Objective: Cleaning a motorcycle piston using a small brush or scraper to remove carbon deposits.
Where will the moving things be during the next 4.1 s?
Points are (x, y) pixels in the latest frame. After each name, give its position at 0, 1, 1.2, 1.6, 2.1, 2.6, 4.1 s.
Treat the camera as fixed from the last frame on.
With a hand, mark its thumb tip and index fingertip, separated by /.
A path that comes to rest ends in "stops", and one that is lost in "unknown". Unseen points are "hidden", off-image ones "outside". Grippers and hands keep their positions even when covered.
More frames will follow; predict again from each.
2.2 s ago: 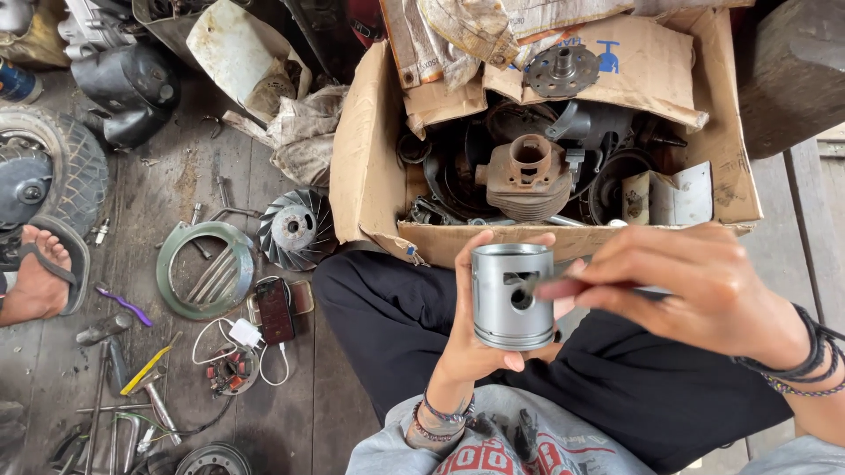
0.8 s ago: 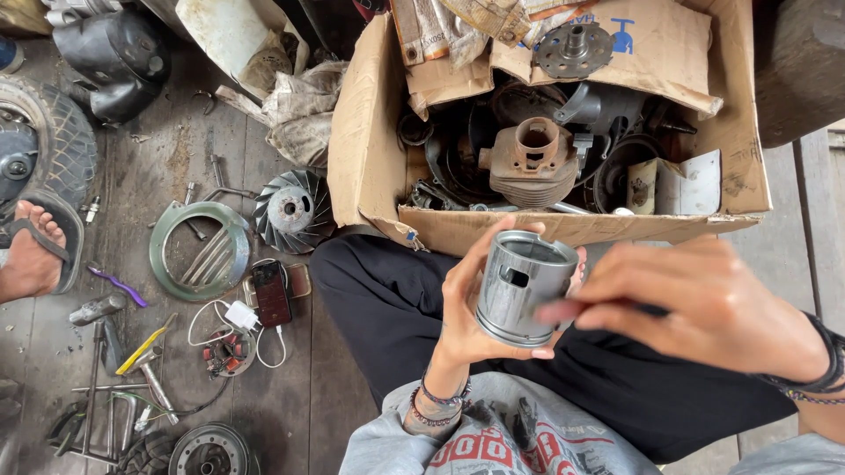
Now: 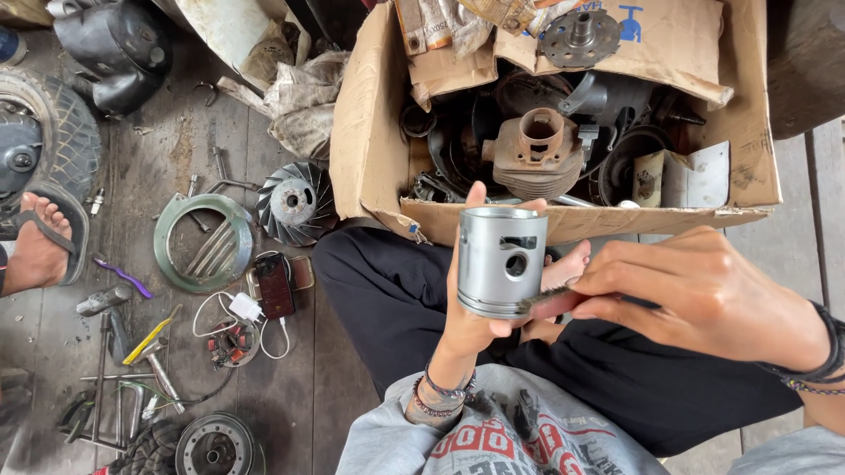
silver motorcycle piston: (502, 263) (499, 276) (514, 275) (514, 273) (519, 268) (531, 298) (519, 325)
small pink-handled brush: (561, 302) (572, 315) (571, 320) (559, 319) (542, 319) (571, 301) (630, 261)
left hand: (507, 343)/(480, 192) (514, 381)/(478, 217) (551, 357)/(474, 205) (563, 289)/(478, 228) (565, 295)/(486, 218) (556, 302)/(500, 242) (516, 392)/(530, 248)
right hand: (591, 312)/(588, 291) (599, 315)/(600, 295) (599, 323)/(598, 300) (588, 320)/(587, 300) (572, 322)/(572, 302) (595, 297)/(602, 279) (613, 293)/(594, 275)

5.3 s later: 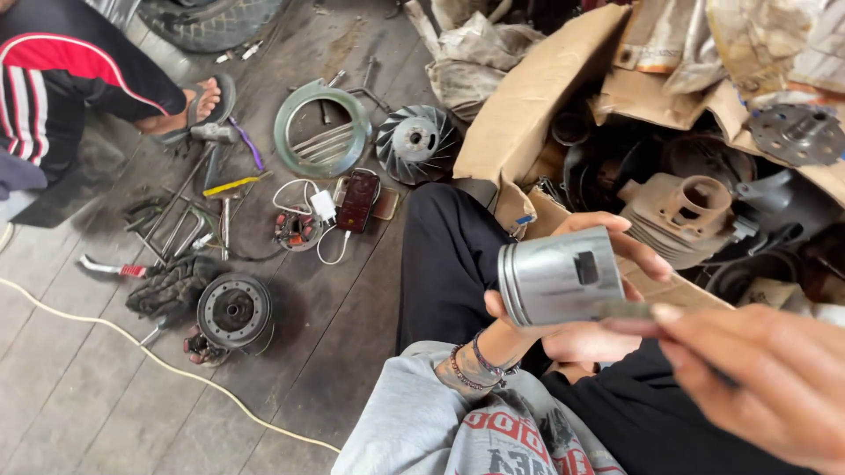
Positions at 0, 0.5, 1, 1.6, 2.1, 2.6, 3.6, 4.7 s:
silver motorcycle piston: (560, 278) (583, 265) (601, 298) (652, 299) (656, 304) (686, 316) (600, 292) (598, 304)
small pink-handled brush: (660, 330) (672, 334) (718, 342) (748, 335) (738, 351) (688, 380) (695, 297) (710, 339)
left hand: (486, 301)/(622, 223) (528, 314)/(607, 193) (533, 303)/(638, 244) (584, 317)/(671, 220) (559, 281)/(702, 248) (622, 344)/(688, 240) (593, 367)/(597, 223) (508, 337)/(647, 247)
right hand: (670, 326)/(676, 314) (680, 356)/(701, 325) (724, 371)/(724, 323) (772, 351)/(758, 322) (750, 360)/(763, 378) (712, 390)/(712, 374) (689, 288)/(724, 306) (706, 345)/(687, 356)

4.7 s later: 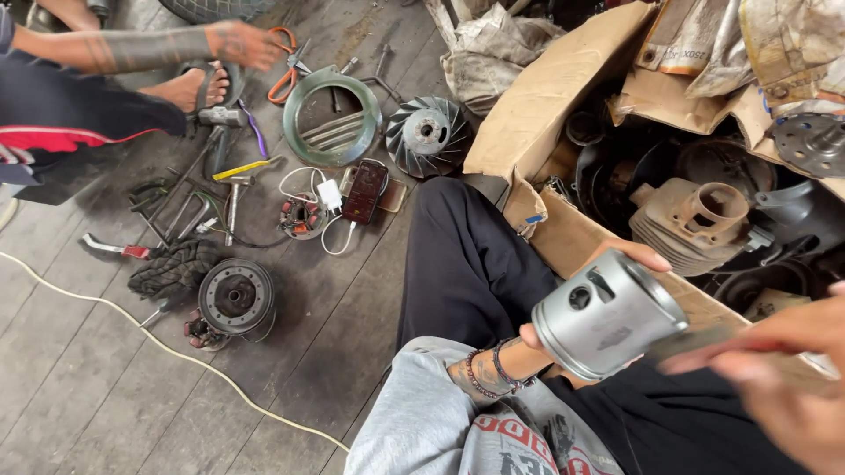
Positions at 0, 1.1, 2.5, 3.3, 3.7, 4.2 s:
silver motorcycle piston: (606, 317) (564, 311) (567, 312) (569, 321) (564, 316) (554, 318)
small pink-handled brush: (713, 356) (603, 385) (641, 372) (630, 389) (674, 356) (599, 388)
left hand: (513, 346)/(657, 262) (482, 335)/(615, 268) (474, 334)/(608, 259) (476, 347)/(621, 276) (479, 336)/(615, 276) (516, 337)/(603, 257)
right hand: (710, 362)/(689, 371) (648, 423)/(624, 382) (699, 410)/(665, 368) (687, 410)/(648, 378) (696, 373)/(696, 361) (641, 388)/(622, 358)

